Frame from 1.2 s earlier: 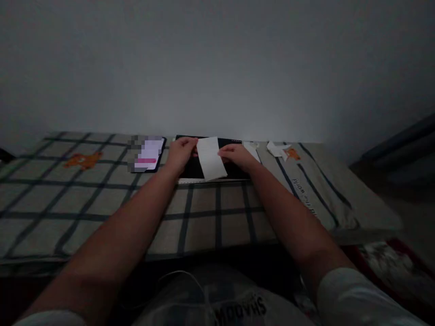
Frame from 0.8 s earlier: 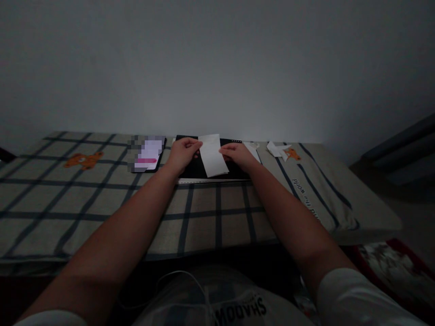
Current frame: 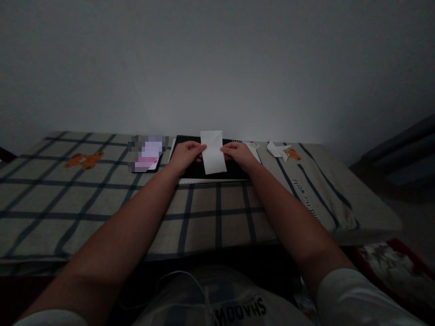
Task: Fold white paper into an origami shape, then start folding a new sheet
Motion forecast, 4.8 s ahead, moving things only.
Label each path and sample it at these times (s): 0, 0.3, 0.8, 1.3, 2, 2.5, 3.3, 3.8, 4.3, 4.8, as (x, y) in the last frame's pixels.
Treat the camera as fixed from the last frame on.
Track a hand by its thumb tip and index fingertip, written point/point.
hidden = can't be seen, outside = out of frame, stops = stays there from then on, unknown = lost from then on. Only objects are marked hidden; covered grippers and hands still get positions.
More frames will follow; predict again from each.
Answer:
white paper sheet: (213, 152) (214, 150) (214, 151) (214, 153) (208, 156) (210, 156) (210, 157) (212, 161) stops
left hand: (206, 147)/(204, 149) (204, 145)/(204, 147) (209, 145)/(206, 149) (211, 147)/(207, 147) (216, 152)/(212, 152) (215, 150)/(211, 153) (213, 148)/(210, 152) (213, 153)/(211, 156) (211, 150)/(208, 153) (209, 147)/(207, 149)
right hand: (220, 149)/(221, 150) (221, 149)/(223, 150) (221, 149)/(223, 151) (217, 149)/(221, 151) (211, 151)/(213, 155) stops

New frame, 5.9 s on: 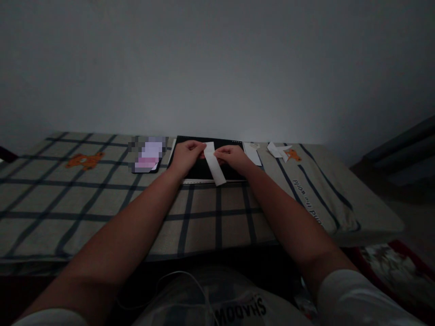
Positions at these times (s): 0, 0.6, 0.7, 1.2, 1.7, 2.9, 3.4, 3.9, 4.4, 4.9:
white paper sheet: (213, 163) (214, 159) (215, 158) (211, 155) (212, 155) (212, 150) (213, 147) (212, 144) stops
left hand: (206, 145)/(205, 147) (212, 150)/(210, 152) (213, 152)/(211, 154) (209, 150)/(207, 152) stops

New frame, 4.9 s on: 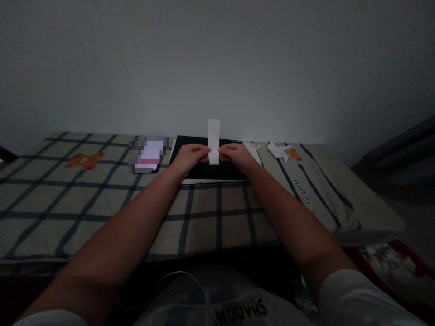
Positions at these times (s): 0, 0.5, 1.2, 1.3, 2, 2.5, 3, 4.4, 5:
white paper sheet: (213, 141) (214, 140) (215, 137) (215, 136) (216, 136) (213, 133) (215, 132) (214, 147) (215, 153)

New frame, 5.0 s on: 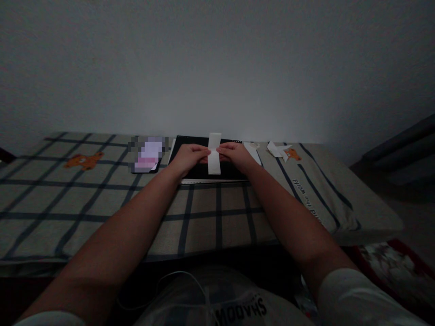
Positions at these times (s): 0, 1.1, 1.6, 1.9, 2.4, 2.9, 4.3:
white paper sheet: (214, 153) (213, 161) (212, 161) (211, 164) (212, 166) (211, 167) (213, 149)

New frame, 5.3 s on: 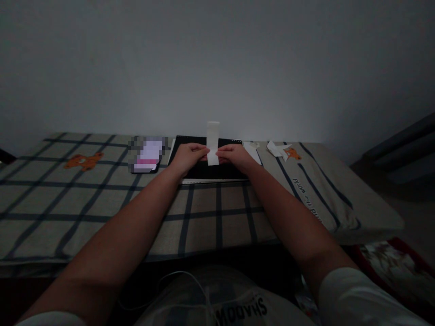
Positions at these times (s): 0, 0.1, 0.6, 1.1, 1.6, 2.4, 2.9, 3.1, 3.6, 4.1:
white paper sheet: (213, 143) (214, 142) (215, 137) (215, 135) (217, 134) (212, 139) (210, 140) (209, 137) (212, 141) (212, 144)
left hand: (211, 150)/(209, 150) (212, 152)/(210, 152) (212, 151)/(210, 152) (213, 152)/(210, 153) (214, 157)/(211, 156) (213, 152)/(210, 141) (212, 148)/(210, 141) (207, 144)/(208, 141) (206, 146)/(209, 144) (206, 147)/(204, 142)
right hand: (215, 155)/(216, 153) (216, 154)/(216, 153) (217, 152)/(218, 151) (217, 151)/(218, 150) (217, 149)/(218, 149) (212, 153)/(216, 154) (212, 155)/(212, 150) (216, 149)/(214, 147) (218, 145)/(218, 147) (215, 147)/(217, 150)

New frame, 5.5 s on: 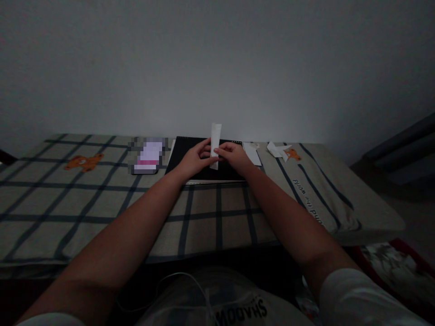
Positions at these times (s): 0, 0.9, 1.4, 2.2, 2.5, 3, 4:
white paper sheet: (215, 146) (209, 145) (210, 140) (215, 151) (213, 158) (213, 148) (214, 159)
left hand: (218, 160)/(215, 138) (217, 155)/(214, 144) (199, 141)/(198, 145) (197, 148)/(199, 145) (195, 134)/(206, 147) (211, 152)/(212, 150) (213, 148)/(210, 156)
right hand: (213, 150)/(217, 152) (215, 148)/(219, 153) (226, 141)/(231, 143) (230, 144)/(232, 142) (228, 147)/(228, 144) (235, 130)/(226, 139) (218, 147)/(219, 149)

